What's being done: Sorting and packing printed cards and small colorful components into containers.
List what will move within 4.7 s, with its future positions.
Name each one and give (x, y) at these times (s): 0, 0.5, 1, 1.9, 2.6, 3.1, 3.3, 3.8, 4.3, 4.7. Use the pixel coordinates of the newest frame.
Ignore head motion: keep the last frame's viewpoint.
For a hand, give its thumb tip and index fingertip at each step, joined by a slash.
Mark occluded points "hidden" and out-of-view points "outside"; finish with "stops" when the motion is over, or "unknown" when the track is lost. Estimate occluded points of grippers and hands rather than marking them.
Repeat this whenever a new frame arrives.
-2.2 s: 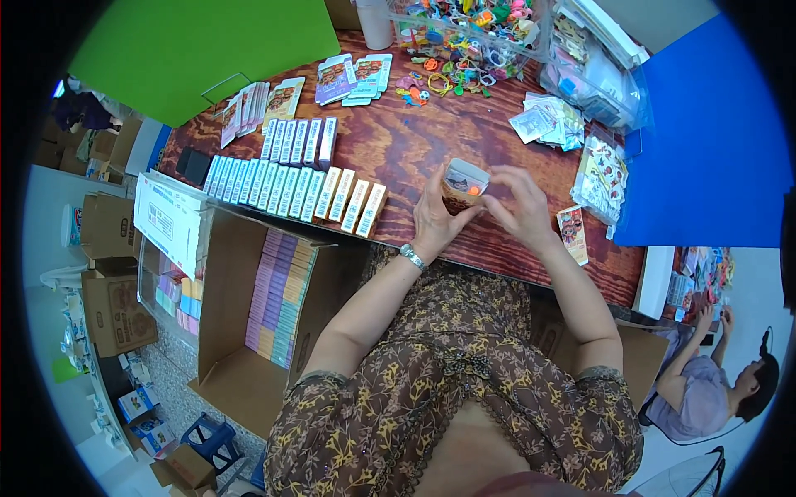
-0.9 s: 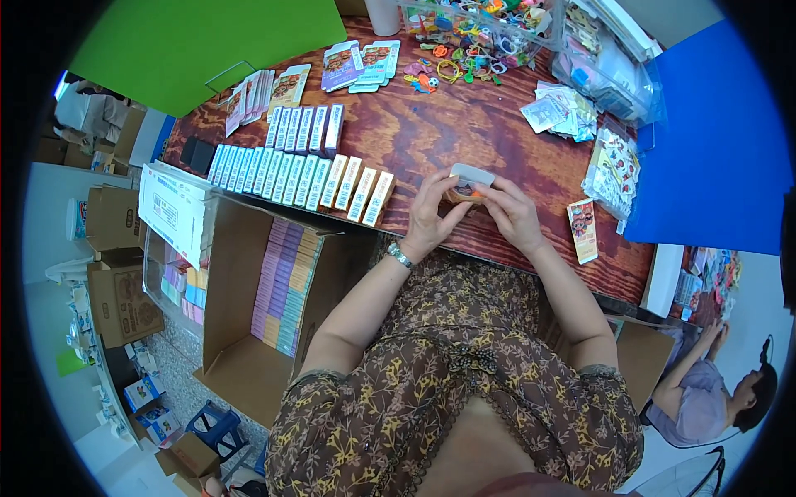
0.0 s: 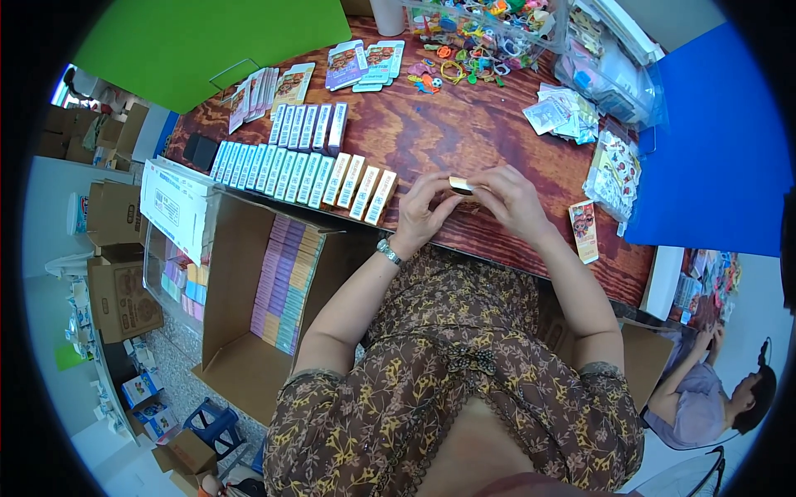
small yellow printed box: (464, 189) (458, 188) (461, 191) hidden (395, 202) stops
small yellow printed box: (583, 231) (583, 231) (583, 231) hidden (523, 182) (494, 201) (494, 198) (475, 200) (462, 184) (460, 183)
left hand: (457, 198)/(452, 182) (456, 199)/(455, 182) (458, 202)/(458, 184) (403, 196)/(410, 179) (464, 204)/(450, 156) (444, 161)/(476, 168) (478, 197)/(478, 160) (498, 204)/(442, 149) (439, 149)/(447, 151) (442, 154)/(441, 152)
right hand: (477, 195)/(474, 184) (478, 208)/(469, 192) (482, 207)/(473, 189) (550, 218)/(553, 195) (530, 207)/(528, 182) (523, 210)/(503, 204) (516, 201)/(497, 203) (488, 193)/(471, 169) (481, 208)/(487, 182) (484, 203)/(486, 183)

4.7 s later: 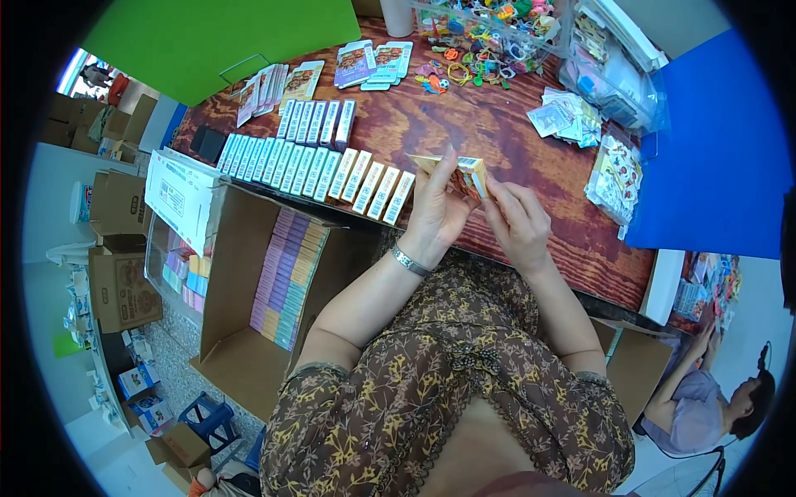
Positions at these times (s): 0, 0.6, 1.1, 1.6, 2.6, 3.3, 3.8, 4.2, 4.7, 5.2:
small yellow printed box: (464, 178) (458, 176) (455, 179) (451, 175) (462, 175) (500, 188) (496, 188) (495, 196) (481, 184) (486, 198)
left hand: (447, 151)/(447, 150) (443, 159)/(438, 155) (436, 160)/(450, 160) (437, 158)/(440, 158) (449, 164)/(469, 160) (493, 210)/(478, 146) (497, 208)/(473, 144) (497, 216)/(478, 153) (486, 209)/(472, 151) (500, 210)/(481, 152)
right hand: (487, 200)/(489, 180) (490, 197)/(492, 180) (492, 198)/(487, 173) (484, 204)/(478, 178) (482, 199)/(482, 170) (504, 205)/(502, 173) (515, 205)/(511, 187) (514, 214)/(508, 199) (506, 204)/(502, 191) (511, 205)/(507, 188)

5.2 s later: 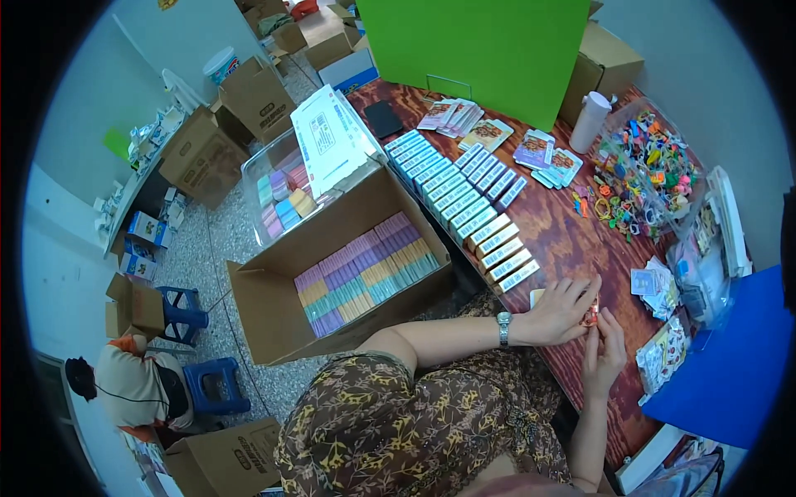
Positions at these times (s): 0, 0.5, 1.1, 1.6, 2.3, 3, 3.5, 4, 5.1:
small yellow printed box: (587, 312) (571, 302) (592, 287) (590, 290) (580, 298) (580, 321) (571, 321) (579, 306) (571, 293)
left hand: (581, 329)/(597, 278) (585, 319)/(609, 283) (596, 298)/(600, 291) (593, 298)/(599, 295) (575, 320)/(582, 273) (577, 346)/(584, 297) (561, 348)/(580, 310) (562, 325)/(572, 280) (564, 312)/(570, 276)
right hand: (593, 329)/(598, 315) (594, 323)/(596, 319) (600, 323)/(604, 321) (591, 326)/(600, 323) (595, 335)/(612, 317) (572, 331)/(586, 313) (587, 340)/(599, 313) (596, 318)/(599, 308) (652, 291)/(658, 291)

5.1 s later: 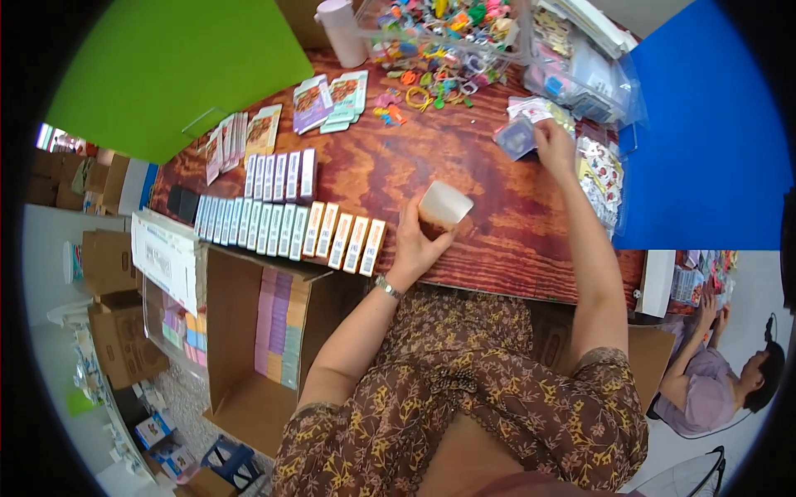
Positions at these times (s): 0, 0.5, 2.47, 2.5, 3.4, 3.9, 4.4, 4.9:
small yellow printed box: (443, 209) (437, 206) (457, 223) (458, 221) (436, 215) (441, 225) (469, 234) (460, 230)
purple printed card packet: (516, 137) (505, 144) (461, 220) (462, 219) (437, 206) (456, 216) (475, 225) (466, 223)
yellow plastic ring toy: (418, 97) (418, 97) hidden hidden (445, 197) (457, 215) (466, 229) hidden
left hand: (451, 230)/(428, 194) (447, 230)/(423, 196) (453, 244)/(431, 204) (453, 244)/(430, 204) (448, 235)/(420, 203) (450, 245)/(427, 205) (469, 256)/(457, 210) (468, 256)/(451, 210)
right hand: (532, 132)/(539, 127) (533, 146)/(532, 137) (400, 113)/(400, 105) (399, 114)/(400, 106) (447, 196)/(436, 188) (453, 226)/(448, 213) (550, 184)/(548, 174) (574, 166)/(585, 160)

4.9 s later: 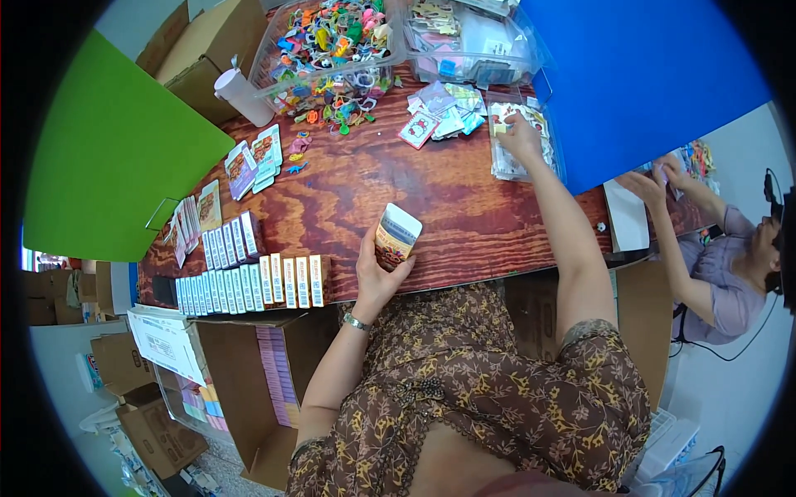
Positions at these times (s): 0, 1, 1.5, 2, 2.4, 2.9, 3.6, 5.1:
left hand: (412, 259)/(381, 223) (414, 260)/(384, 223) (415, 260)/(384, 224) (416, 260)/(383, 223) (418, 259)/(386, 222) (417, 261)/(385, 223) (408, 246)/(368, 217) (414, 258)/(364, 228)
right hand: (498, 135)/(508, 124) (498, 164)/(501, 153) (502, 151)/(507, 141) (516, 142)/(516, 122) (529, 140)/(526, 123) (522, 134)/(528, 132) (401, 231)/(390, 212) (399, 249)/(388, 237)

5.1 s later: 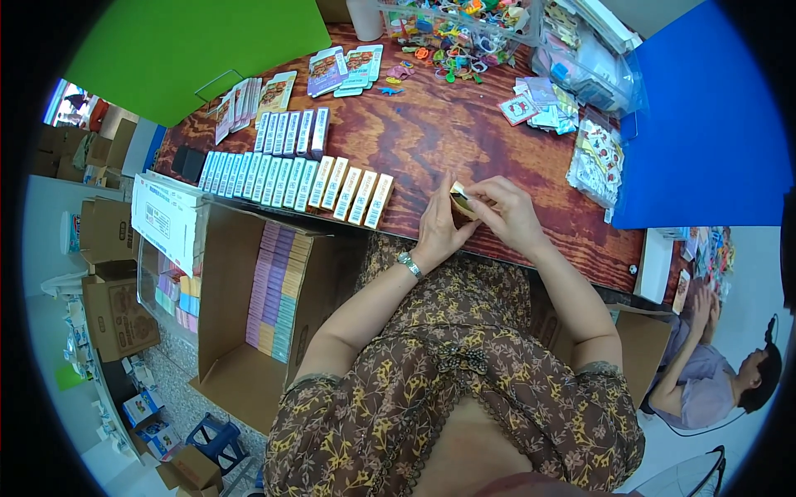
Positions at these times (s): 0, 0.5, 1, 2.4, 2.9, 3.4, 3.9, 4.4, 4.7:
small yellow printed box: (378, 201) (378, 201) (378, 201) (378, 201) (378, 201) (388, 204) (409, 185) (417, 178) (423, 166)
small yellow printed box: (463, 201) (461, 196) (460, 194) (412, 203) (403, 202) (406, 204) (428, 183) (436, 176) (441, 167)
row of small yellow boxes: (343, 189) (343, 189) (343, 189) (343, 189) (343, 189) (357, 191) (370, 182) (378, 178) (386, 162)
left hand: (474, 221)/(445, 171) (474, 220)/(436, 169) (472, 213)/(433, 167) (337, 195)/(317, 176) (339, 191)/(320, 172) (355, 195)/(337, 177) (376, 185)/(344, 164) (388, 205)/(356, 181) (384, 177)/(358, 152)
right hand: (474, 203)/(469, 189) (475, 206)/(465, 192) (471, 212)/(464, 184) (417, 225)/(413, 162) (418, 221)/(411, 175) (418, 203)/(422, 180) (427, 200)/(434, 167) (439, 203)/(447, 180) (440, 184)/(448, 160)

